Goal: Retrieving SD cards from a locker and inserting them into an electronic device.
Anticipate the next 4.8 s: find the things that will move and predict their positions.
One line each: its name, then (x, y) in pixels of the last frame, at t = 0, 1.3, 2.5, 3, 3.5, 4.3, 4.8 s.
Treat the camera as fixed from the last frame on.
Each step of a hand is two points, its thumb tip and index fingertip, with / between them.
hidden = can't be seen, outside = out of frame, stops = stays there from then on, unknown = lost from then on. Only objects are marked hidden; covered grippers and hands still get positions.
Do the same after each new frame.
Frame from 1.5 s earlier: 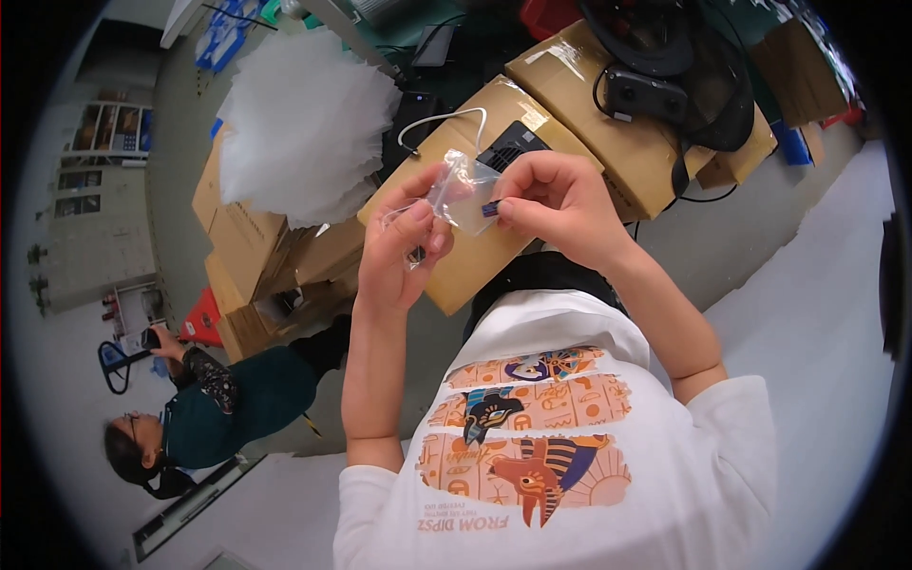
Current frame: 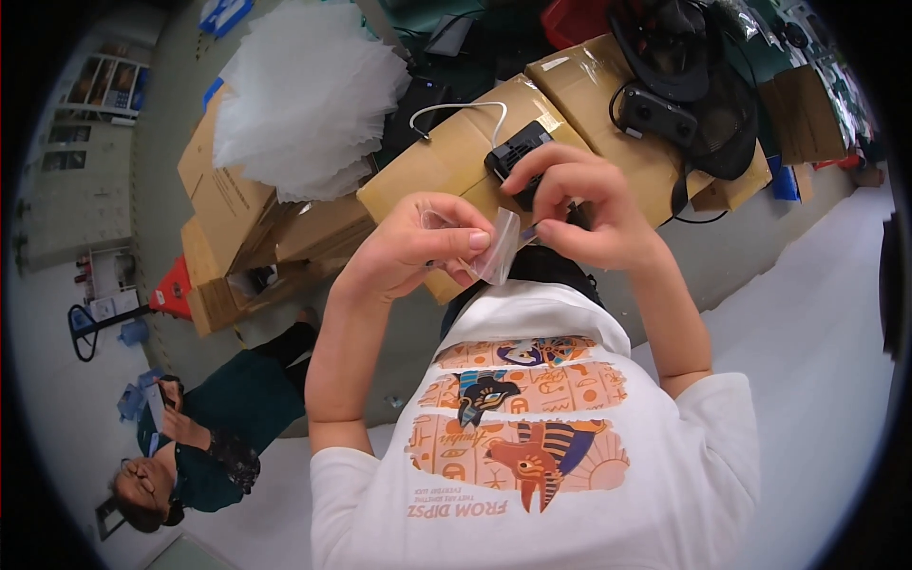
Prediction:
clear zip bag with blue cards: (494, 248) (486, 233) (513, 168) (497, 212) (507, 225) (641, 165) (644, 158)
clear zip bag with dark cards: (436, 228) (446, 217) (460, 185) (407, 229) (427, 242) (448, 208) (435, 198)
left hand: (481, 235)/(490, 234) (475, 216)/(478, 212) (499, 173)/(494, 169) (455, 211)/(453, 209) (471, 221)/(464, 220) (410, 158)/(463, 154) (358, 147)/(435, 159)
right hand: (542, 234)/(550, 230) (519, 224)/(513, 214) (538, 183)/(529, 168) (482, 214)/(493, 198) (521, 230)/(534, 216) (661, 172)/(677, 182) (494, 186)/(486, 170)

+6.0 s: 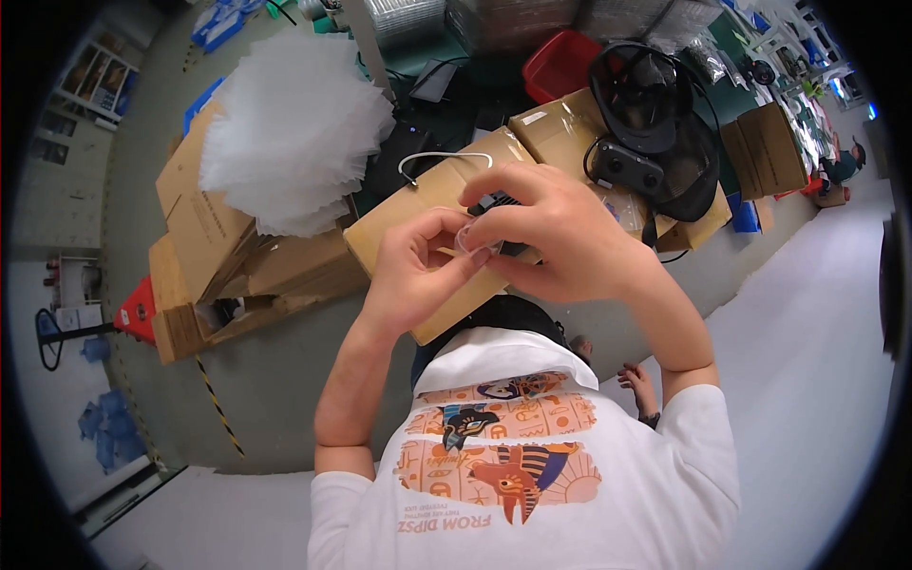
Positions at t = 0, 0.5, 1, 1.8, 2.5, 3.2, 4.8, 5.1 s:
clear zip bag with dark cards: (467, 239) (487, 223) (489, 236) (475, 230) (452, 233) (498, 284) (484, 310) (458, 285)
blue and red microSD card: hidden hidden hidden hidden (543, 188) (551, 225) (510, 289) (515, 281)
left hand: (480, 255)/(485, 231) (464, 244)/(461, 218) (469, 252)/(466, 235) (485, 257)/(460, 181) (469, 232)/(468, 215) (487, 280)/(516, 257) (495, 293)/(501, 283) (470, 272)/(482, 255)
right hand: (498, 252)/(488, 240) (537, 227)/(507, 224) (509, 240)/(499, 231) (498, 227)/(500, 217) (552, 194)/(551, 188) (561, 221)/(549, 223) (525, 293)/(528, 289) (536, 274)/(543, 271)

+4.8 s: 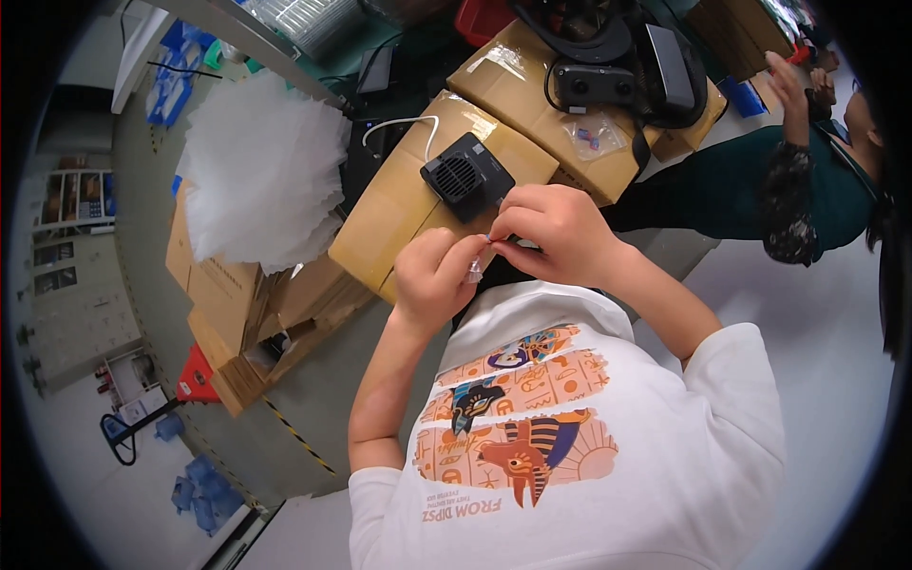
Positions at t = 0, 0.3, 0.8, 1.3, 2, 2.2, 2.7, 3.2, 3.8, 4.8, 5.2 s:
clear zip bag with dark cards: (473, 271) (443, 254) (451, 240) (433, 209) (429, 172) (429, 166) (439, 157) (438, 156) (439, 157) (436, 164) (436, 169)
black electronic device with fan and cable: (467, 177) (467, 177) (467, 177) (455, 160) (445, 135) (433, 138) (437, 139) (436, 136) (437, 139) (444, 129) (443, 133)
blue and red microSD card: (489, 241) (488, 231) (486, 211) (483, 188) (417, 116) hidden hidden hidden hidden hidden hidden
left hand: (481, 250)/(479, 238) (453, 237)/(456, 216) (460, 230)/(462, 192) (463, 194)/(437, 160) (458, 162)/(429, 134) (458, 156)/(428, 128) (464, 152)/(434, 126) (462, 149)/(435, 127) (465, 152)/(435, 128) (462, 155)/(434, 129) (461, 159)/(432, 132)
right hand: (507, 239)/(507, 234) (522, 215)/(529, 210) (516, 240)/(521, 243) (508, 178)/(510, 170) (443, 111)/(436, 103) (447, 137)/(445, 136) (459, 115)/(453, 115) (458, 114)/(454, 107) (458, 123)/(457, 119) (487, 172)/(449, 134) (477, 164)/(449, 131)

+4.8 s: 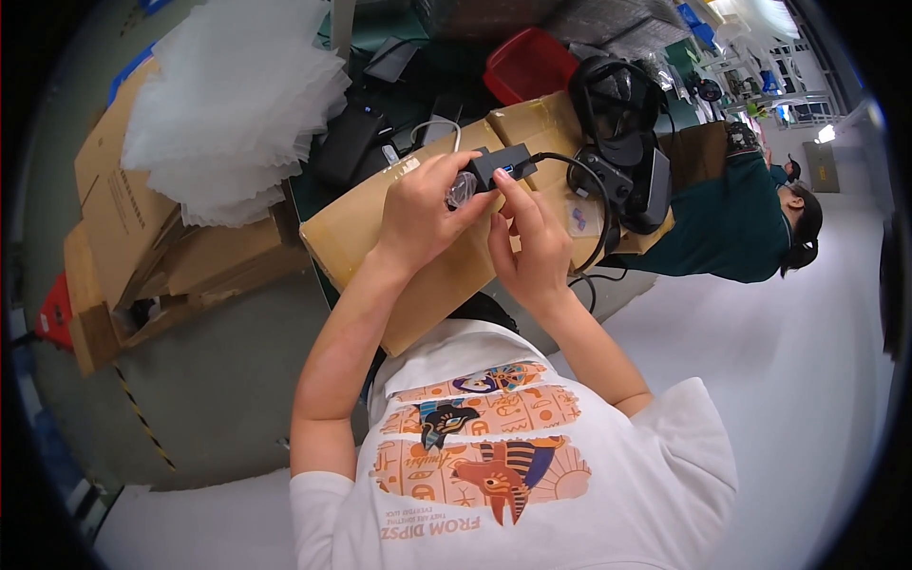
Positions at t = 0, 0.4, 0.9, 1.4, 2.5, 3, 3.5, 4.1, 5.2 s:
clear zip bag with dark cards: (460, 190) (458, 194) (458, 195) (458, 196) (465, 196) (461, 197) (457, 202) (446, 200) (503, 100)
black electronic device with fan and cable: (499, 165) (496, 169) (498, 170) (498, 171) (503, 173) (501, 173) (499, 177) (492, 175) (464, 182)
left hand: (491, 194)/(476, 156) (488, 198)/(474, 158) (487, 201)/(474, 161) (483, 199)/(474, 160) (491, 203)/(478, 161) (486, 202)/(475, 161) (486, 209)/(475, 166) (486, 209)/(471, 166) (507, 76)/(517, 87)
right hand: (501, 219)/(500, 173) (500, 209)/(506, 171) (508, 191)/(514, 180) (515, 185)/(512, 177) (512, 198)/(504, 175) (510, 202)/(501, 182) (506, 202)/(501, 182) (476, 222)/(529, 182) (449, 219)/(516, 168)

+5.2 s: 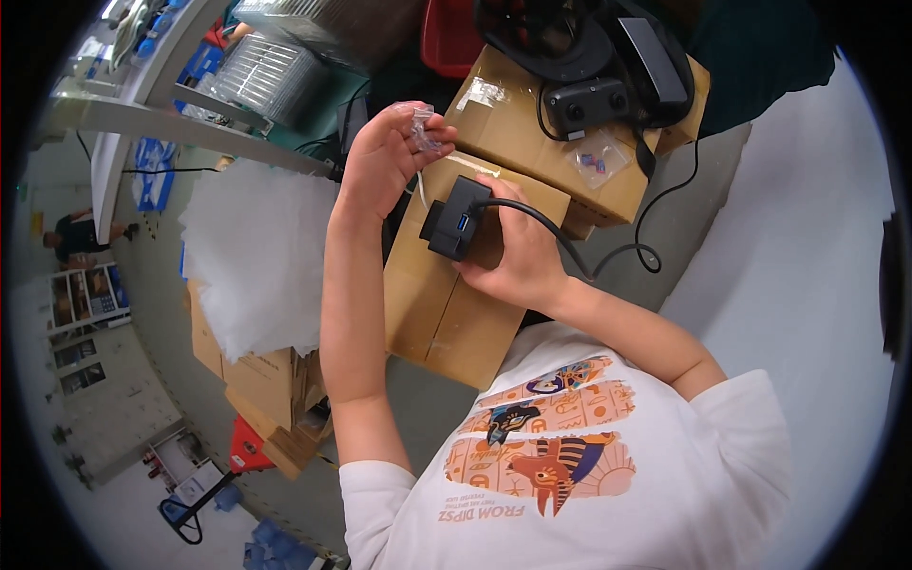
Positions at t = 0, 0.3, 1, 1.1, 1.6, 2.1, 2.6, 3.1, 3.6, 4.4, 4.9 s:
clear zip bag with dark cards: (423, 130) (434, 136) (497, 113) stops
blue and red microSD card: hidden hidden hidden hidden (483, 251) (494, 255) (507, 258) (491, 255) (487, 255) (489, 247) (487, 246)
left hand: (405, 109)/(425, 104) (441, 101)/(448, 106) (464, 144)/(470, 80) (439, 235)/(471, 133) (472, 267)/(468, 178) (477, 266)/(475, 182) (474, 267)/(472, 179) (471, 269)/(472, 179) (472, 269)/(473, 181) stops
right hand: (463, 258)/(482, 178) (463, 255)/(481, 178) (474, 259)/(483, 177) (480, 258)/(484, 175) (506, 279)/(518, 221) (502, 269)/(496, 247) (514, 268)/(512, 248) (500, 263)/(496, 246) (499, 262)/(495, 250) stops

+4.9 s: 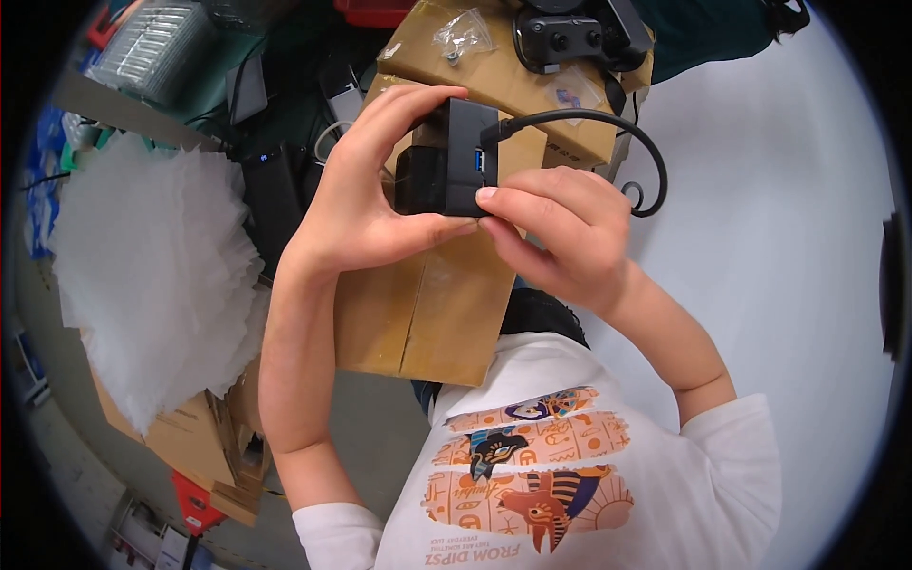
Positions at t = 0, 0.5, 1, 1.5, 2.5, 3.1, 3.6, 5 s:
clear zip bag with blue cards: (573, 97) (573, 97) (573, 97) (573, 97) (573, 97) (573, 97) (573, 97) (435, 565)
clear zip bag with dark cards: (462, 37) (462, 37) (462, 37) (462, 37) (462, 37) (462, 37) (462, 37) outside
black electronic device with fan and cable: (452, 160) (453, 158) (456, 167) (456, 171) (461, 171) (458, 170) (429, 172) hidden
left hand: (465, 220)/(466, 96) (464, 220)/(463, 95) (472, 216)/(480, 100) (473, 214)/(481, 105) (474, 217)/(484, 103) (459, 212)/(497, 104) (422, 211)/(465, 126) outside
right hand: (496, 218)/(492, 197) (501, 220)/(508, 198) (508, 220)/(515, 209) (513, 223)/(517, 210) (505, 201)/(494, 190) (514, 257)/(491, 228) (593, 159)/(595, 136) outside

